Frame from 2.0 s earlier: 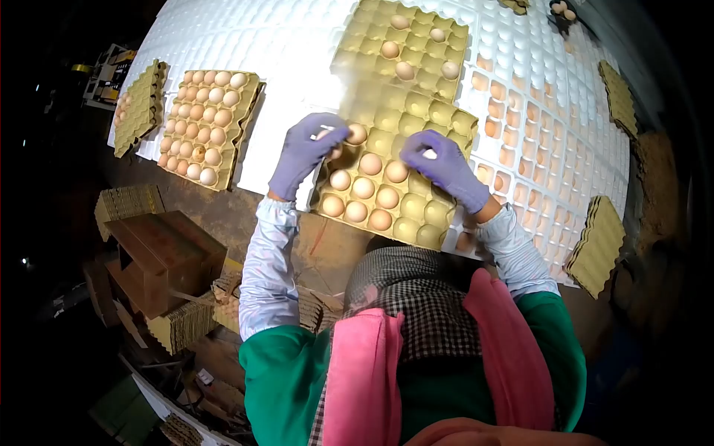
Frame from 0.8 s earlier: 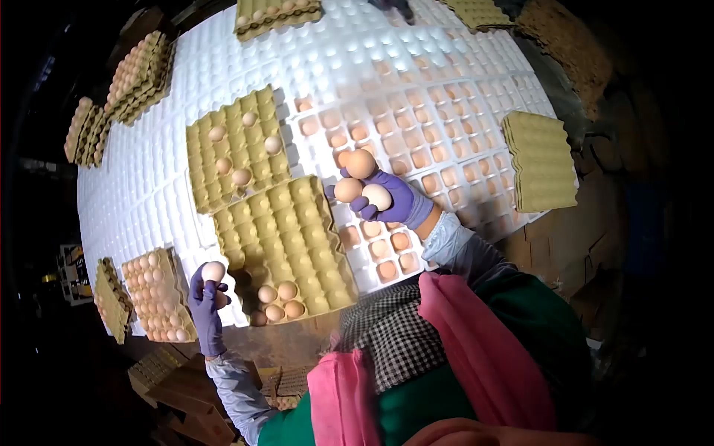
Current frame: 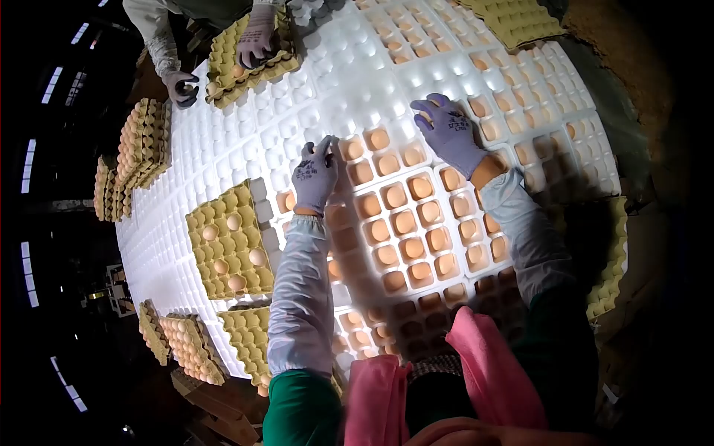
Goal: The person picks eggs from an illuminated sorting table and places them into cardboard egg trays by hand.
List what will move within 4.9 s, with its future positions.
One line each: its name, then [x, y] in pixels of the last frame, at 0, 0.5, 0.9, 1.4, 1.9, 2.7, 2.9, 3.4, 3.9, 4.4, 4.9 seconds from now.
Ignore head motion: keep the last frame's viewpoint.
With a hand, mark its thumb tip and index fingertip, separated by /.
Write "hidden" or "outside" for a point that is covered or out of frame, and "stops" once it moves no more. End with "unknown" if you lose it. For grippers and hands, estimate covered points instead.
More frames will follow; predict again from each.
yellow-green cardboard egg tray: [251, 340] [251, 340] [251, 340] [266, 366] [407, 374] [437, 320] [437, 320] [437, 320] [437, 320] [437, 320] [588, 327]
handful of eggs: hidden hidden hidden hidden hidden [386, 391] [429, 380] [352, 389] hidden hidden hidden
handful of eggs: hidden hidden hidden hidden hidden [479, 388] [465, 378] [435, 382] [326, 358] hidden hidden
left hand: [331, 156]/[329, 139] [305, 165]/[303, 145] [207, 296]/[197, 282] [237, 356]/[243, 346] [353, 375]/[357, 355] [406, 394]/[403, 381] [431, 380]/[429, 364] [352, 390]/[345, 382] [336, 380]/[330, 369] [354, 384]/[339, 367] [358, 399]/[354, 388]
right hand: [418, 118]/[415, 106] [373, 131]/[376, 121] [289, 208]/[284, 191] [301, 365]/[321, 353] [468, 363]/[470, 335] [465, 389]/[462, 371] [462, 385]/[460, 362] [434, 394]/[434, 374] [325, 366]/[318, 354] [317, 339]/[315, 324] [509, 368]/[538, 360]

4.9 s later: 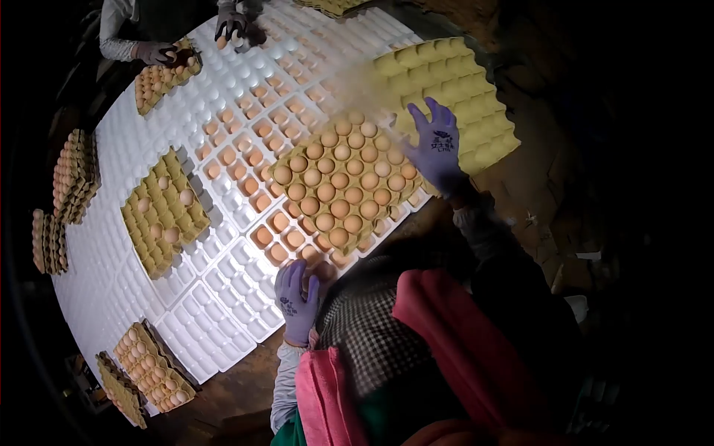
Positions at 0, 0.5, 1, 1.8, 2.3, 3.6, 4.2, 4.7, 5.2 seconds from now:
handful of eggs: hidden [336, 236] [351, 226] [262, 299] [269, 315] hidden hidden hidden hidden
handful of eggs: hidden [409, 172] [395, 183] [371, 181] [244, 264] hidden hidden hidden hidden
handful of eggs: hidden hidden hidden hidden hidden [299, 203] [349, 197] [215, 238] [204, 277]
handful of eggs: hidden hidden hidden hidden hidden [390, 192] [383, 162] [269, 207] hidden
left hand: [314, 279]/[303, 262] [339, 237]/[326, 230] [358, 230]/[345, 218] [273, 294]/[256, 296] [283, 318]/[270, 307] [309, 197]/[301, 187] [367, 205]/[361, 202] [227, 236]/[214, 232] [200, 267]/[198, 260]
right hand: [406, 140]/[410, 106] [415, 183]/[404, 172] [401, 193]/[391, 183] [365, 181]/[357, 172] [245, 273]/[231, 259] [391, 200]/[380, 188] [392, 176]/[378, 160] [274, 216]/[262, 198] [218, 206]/[212, 197]

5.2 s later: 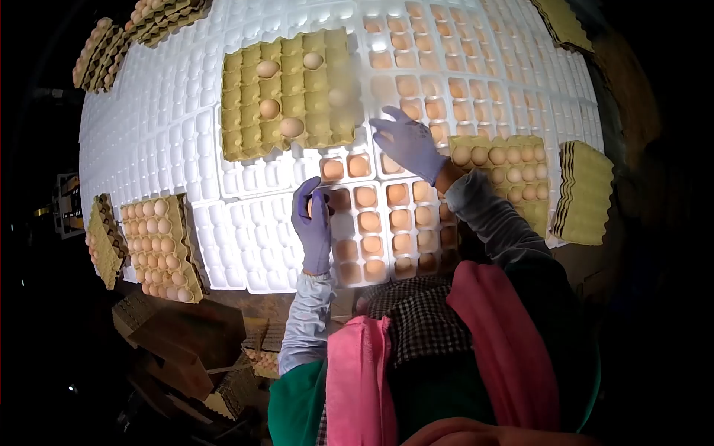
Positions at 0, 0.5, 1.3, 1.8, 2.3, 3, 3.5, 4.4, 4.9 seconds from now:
handful of eggs: hidden hidden [492, 183] [502, 217] [501, 242] [292, 284] hidden hidden hidden
handful of eggs: hidden hidden [539, 217] [522, 238] [547, 187] [323, 254] hidden hidden hidden
handful of eggs: hidden hidden hidden hidden hidden hidden hidden [467, 152] [496, 160]
handful of eggs: hidden hidden hidden hidden hidden hidden hidden [531, 196] [553, 168]
left hand: [319, 194]/[317, 181] [404, 219]/[403, 201] [495, 190]/[491, 177] [501, 221]/[499, 211] [476, 233]/[510, 224] [311, 286]/[298, 278] [301, 258]/[296, 242] [473, 146]/[467, 138] [501, 170]/[504, 146]
right hand: [380, 138]/[373, 121] [490, 197]/[486, 182] [539, 221]/[538, 207] [522, 249]/[522, 231] [542, 204]/[542, 184] [331, 264]/[313, 252] [307, 218]/[297, 199] [530, 201]/[530, 191] [547, 182]/[551, 162]

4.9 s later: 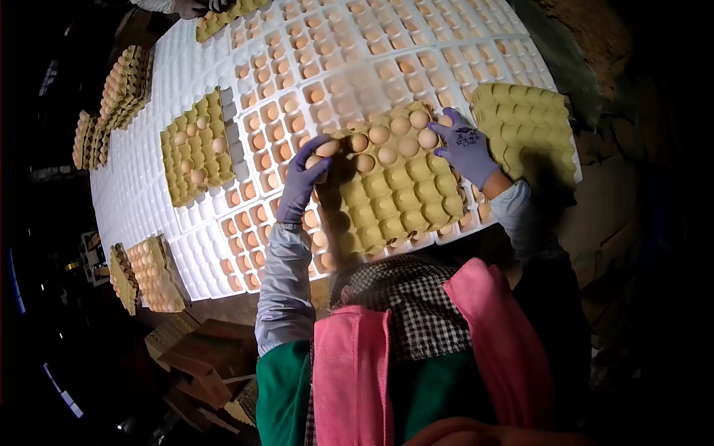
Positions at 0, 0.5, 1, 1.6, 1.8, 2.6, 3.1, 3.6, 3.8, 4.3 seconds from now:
handful of eggs: [321, 153] [353, 157] [210, 258] [211, 272] hidden hidden hidden hidden hidden hidden
handful of eggs: [440, 129] [413, 145] [212, 238] hidden hidden hidden hidden hidden hidden hidden
handful of eggs: hidden hidden hidden hidden hidden [346, 129] [375, 121] [398, 110] [371, 108] [200, 229]
handful of eggs: hidden hidden hidden hidden hidden [416, 149] [454, 129] [428, 113] [423, 122] [245, 214]
left hand: [333, 160]/[331, 135] [367, 159]/[356, 146] [217, 262]/[208, 255] [222, 282]/[214, 274] [214, 272]/[207, 268] [361, 152]/[360, 128] [385, 141]/[383, 120] [400, 121]/[393, 109] [369, 106]/[372, 107] [203, 230]/[196, 224]
right hand: [438, 148]/[433, 124] [416, 137]/[403, 135] [212, 245]/[208, 230] [190, 261]/[183, 250] [199, 270]/[191, 258] [413, 149]/[412, 144] [459, 124]/[445, 120] [423, 122]/[423, 106] [423, 105]/[410, 113] [238, 199]/[240, 200]

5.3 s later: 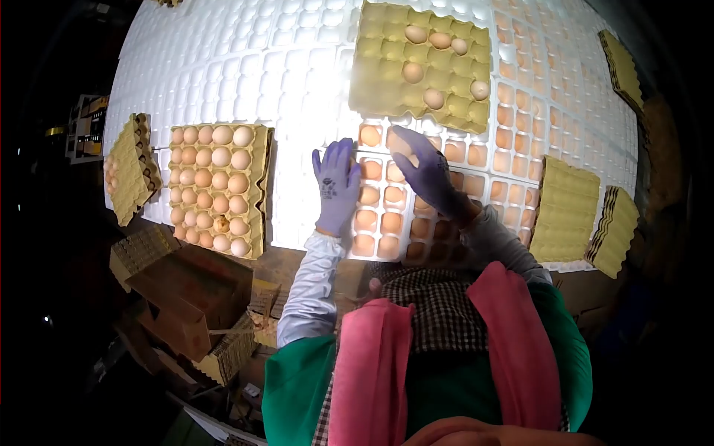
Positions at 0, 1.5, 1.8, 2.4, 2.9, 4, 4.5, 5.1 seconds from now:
yellow-green cardboard egg tray: [564, 210] [564, 210] [564, 210] [564, 210] [564, 210] [614, 231] [610, 231] [612, 222]
cardboard tray with a few scattered eggs: [422, 67] [422, 67] [422, 67] [424, 63] [461, 88] [575, 95] stops
stained brown egg: [221, 224] [221, 224] [214, 223] [198, 221] [467, 104] [597, 119] [597, 119] hidden
left hand: [355, 165]/[349, 143] [316, 144]/[307, 128] [226, 209]/[218, 217] [188, 225]/[191, 218] [502, 105]/[497, 95] [633, 230]/[634, 216] [550, 241]/[548, 225] [413, 260]/[405, 251]
right hand: [397, 155]/[397, 130] [360, 207]/[351, 195] [500, 107]/[516, 101] [476, 103]/[481, 87] [525, 139]/[530, 113] [614, 276]/[616, 274] [605, 265]/[610, 266] [580, 262]/[582, 257]

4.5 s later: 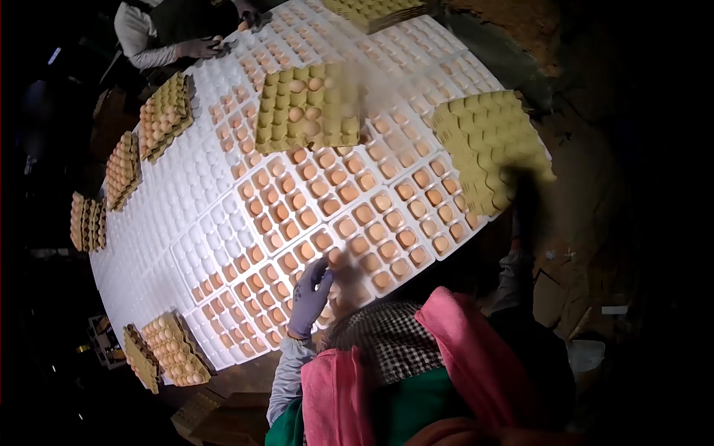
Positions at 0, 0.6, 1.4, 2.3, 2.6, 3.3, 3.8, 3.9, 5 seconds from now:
yellow-green cardboard egg tray: [491, 151] [476, 142] [346, 244] stops
handful of eggs: hidden hidden [188, 395] [177, 376] [176, 386] [213, 366] hidden hidden hidden
handful of eggs: hidden hidden [181, 366] [164, 344] [167, 351] [228, 356] hidden hidden hidden
left hand: [329, 274]/[325, 260] [229, 351]/[230, 347] [184, 395]/[182, 391] [188, 384]/[181, 376] [185, 389]/[174, 382] [221, 367]/[216, 358] [206, 361]/[201, 355] [198, 367]/[195, 362] [143, 355]/[140, 345]
right hand: [516, 188]/[526, 180] [477, 219]/[481, 209] [190, 378]/[183, 370] [170, 353]/[166, 343] [168, 356]/[168, 344] [234, 366]/[227, 360] [225, 341]/[224, 338] [229, 338]/[228, 335] [141, 323]/[144, 316]

